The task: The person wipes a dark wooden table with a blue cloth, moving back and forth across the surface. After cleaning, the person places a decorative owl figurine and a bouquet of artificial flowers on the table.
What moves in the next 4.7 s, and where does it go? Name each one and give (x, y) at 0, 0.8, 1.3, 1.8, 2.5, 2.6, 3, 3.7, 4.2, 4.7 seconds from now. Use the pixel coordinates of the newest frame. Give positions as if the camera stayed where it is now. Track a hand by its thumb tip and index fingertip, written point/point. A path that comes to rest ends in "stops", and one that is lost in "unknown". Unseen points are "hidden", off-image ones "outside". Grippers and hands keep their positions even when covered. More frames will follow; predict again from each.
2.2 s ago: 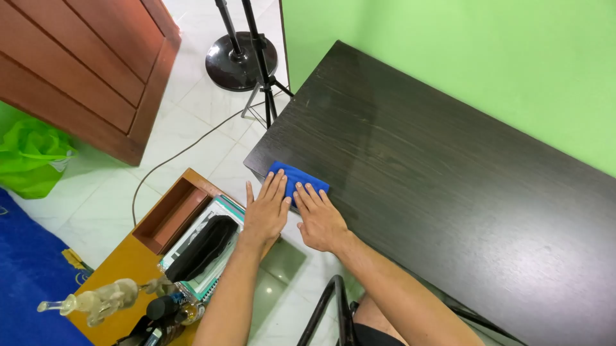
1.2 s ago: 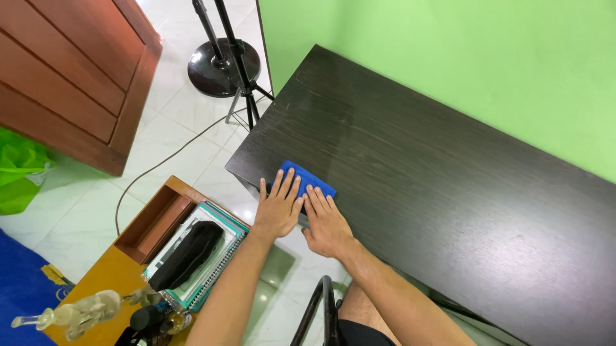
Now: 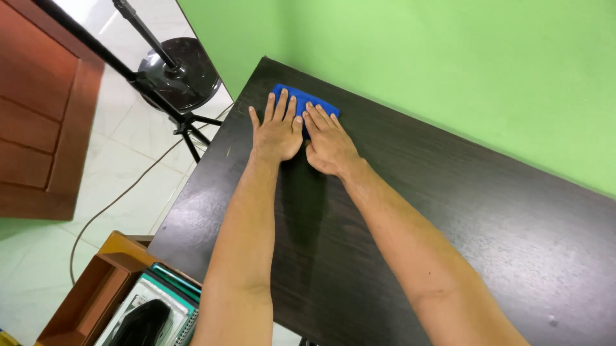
blue cloth: (303, 109) (302, 155) (277, 273) (204, 257) (236, 134) (245, 114) (268, 76) (348, 97) (422, 130) (479, 161)
left hand: (298, 117)/(293, 98) (295, 172)/(292, 149) (267, 295)/(266, 260) (196, 277)/(191, 247) (230, 145)/(223, 124) (241, 126)/(233, 106) (263, 86)/(256, 66) (345, 109)/(338, 89) (418, 145)/(410, 123) (478, 179)/(469, 154)
right hand: (309, 145)/(305, 114) (301, 203)/(299, 166) (277, 330)/(273, 283) (208, 311)/(204, 266) (246, 176)/(235, 141) (256, 156)/(246, 121) (276, 116)/(270, 82) (346, 137)/(348, 105) (420, 168)/(422, 136) (479, 187)/(481, 163)

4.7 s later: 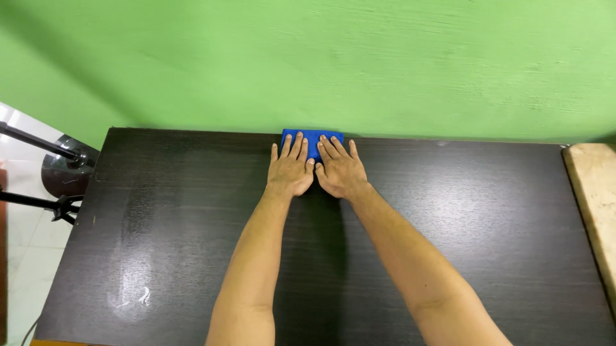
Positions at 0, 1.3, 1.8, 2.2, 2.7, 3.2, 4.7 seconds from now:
blue cloth: (312, 145) (492, 150) (521, 152) (528, 183) (544, 266) outside (510, 149)
left hand: (312, 160)/(306, 142) (493, 173)/(489, 149) (526, 176)/(521, 153) (533, 214)/(531, 187) (548, 306)/(543, 270) outside (510, 183)/(517, 152)
right hand: (318, 166)/(319, 145) (495, 168)/(498, 147) (520, 168)/(533, 147) (526, 202)/(538, 178) (547, 289)/(558, 257) outside/(582, 345) (517, 158)/(519, 144)

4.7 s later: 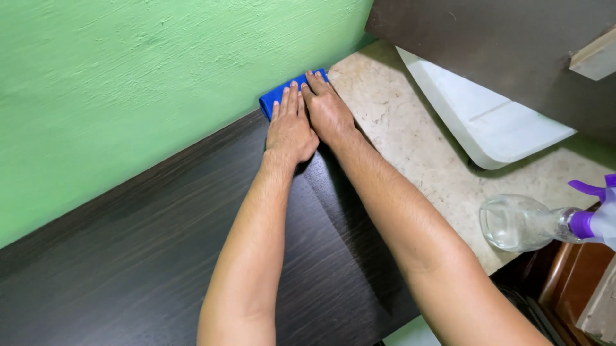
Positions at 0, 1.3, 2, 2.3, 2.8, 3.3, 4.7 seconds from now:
blue cloth: (294, 95) (411, 282) (380, 295) (308, 341) outside (364, 320) outside
left hand: (309, 131)/(300, 94) (430, 331)/(421, 286) (379, 322)/(389, 305) outside outside (369, 340)/(376, 325) outside
right hand: (308, 98)/(303, 83) (445, 306)/(422, 277) (399, 301)/(395, 295) (330, 342)/(323, 337) outside (388, 327)/(386, 323) outside

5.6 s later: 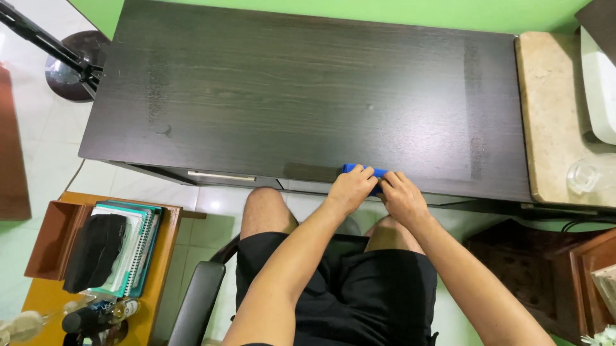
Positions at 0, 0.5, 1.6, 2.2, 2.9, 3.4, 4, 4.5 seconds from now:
blue cloth: (369, 179) (317, 171) (130, 150) (110, 148) (229, 160) (315, 171) (417, 180) (487, 186)
left hand: (367, 181)/(368, 186) (307, 183)/(313, 176) (124, 155)/(122, 159) (112, 156)/(111, 157) (222, 162)/(226, 162) (314, 174)/(318, 176) (419, 187)/(422, 190) (487, 194)/(487, 197)
right hand: (386, 193)/(384, 188) (332, 186)/(328, 179) (151, 159)/(150, 154) (133, 157)/(131, 157) (255, 176)/(247, 167) (334, 186)/(331, 180) (438, 194)/(436, 189) (500, 197)/(499, 198)

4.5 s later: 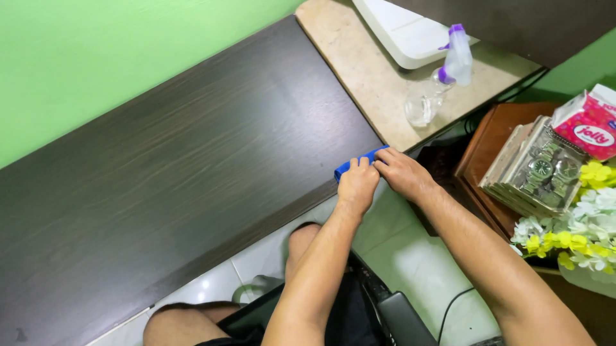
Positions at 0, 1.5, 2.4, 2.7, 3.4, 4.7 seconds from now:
blue cloth: (362, 164) (194, 264) outside outside outside outside
left hand: (367, 171)/(369, 173) (198, 275)/(192, 268) outside outside outside (48, 345)/(22, 337)
right hand: (377, 168)/(378, 169) (208, 266)/(210, 264) (81, 345)/(65, 342) outside outside outside/(37, 343)

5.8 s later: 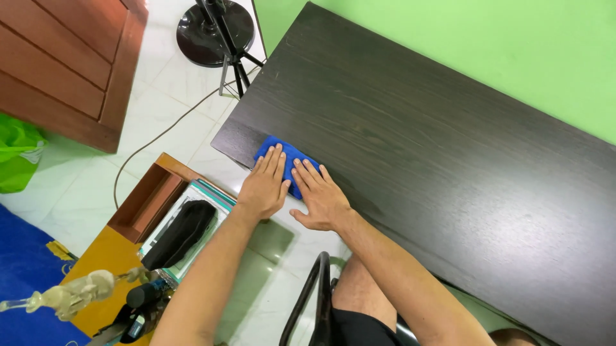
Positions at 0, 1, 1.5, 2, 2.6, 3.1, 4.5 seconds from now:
blue cloth: (287, 165) (325, 186) (432, 247) (518, 299) (427, 237) (476, 268) outside
left hand: (288, 183)/(283, 155) (323, 204)/(322, 176) (444, 275)/(432, 239) (529, 343)/(528, 303) (409, 264)/(420, 234) (462, 300)/(476, 269) outside
right hand: (291, 215)/(293, 172) (339, 226)/(331, 193) (450, 288)/(444, 253) outside/(531, 304) (418, 280)/(434, 241) (471, 309)/(489, 271) outside

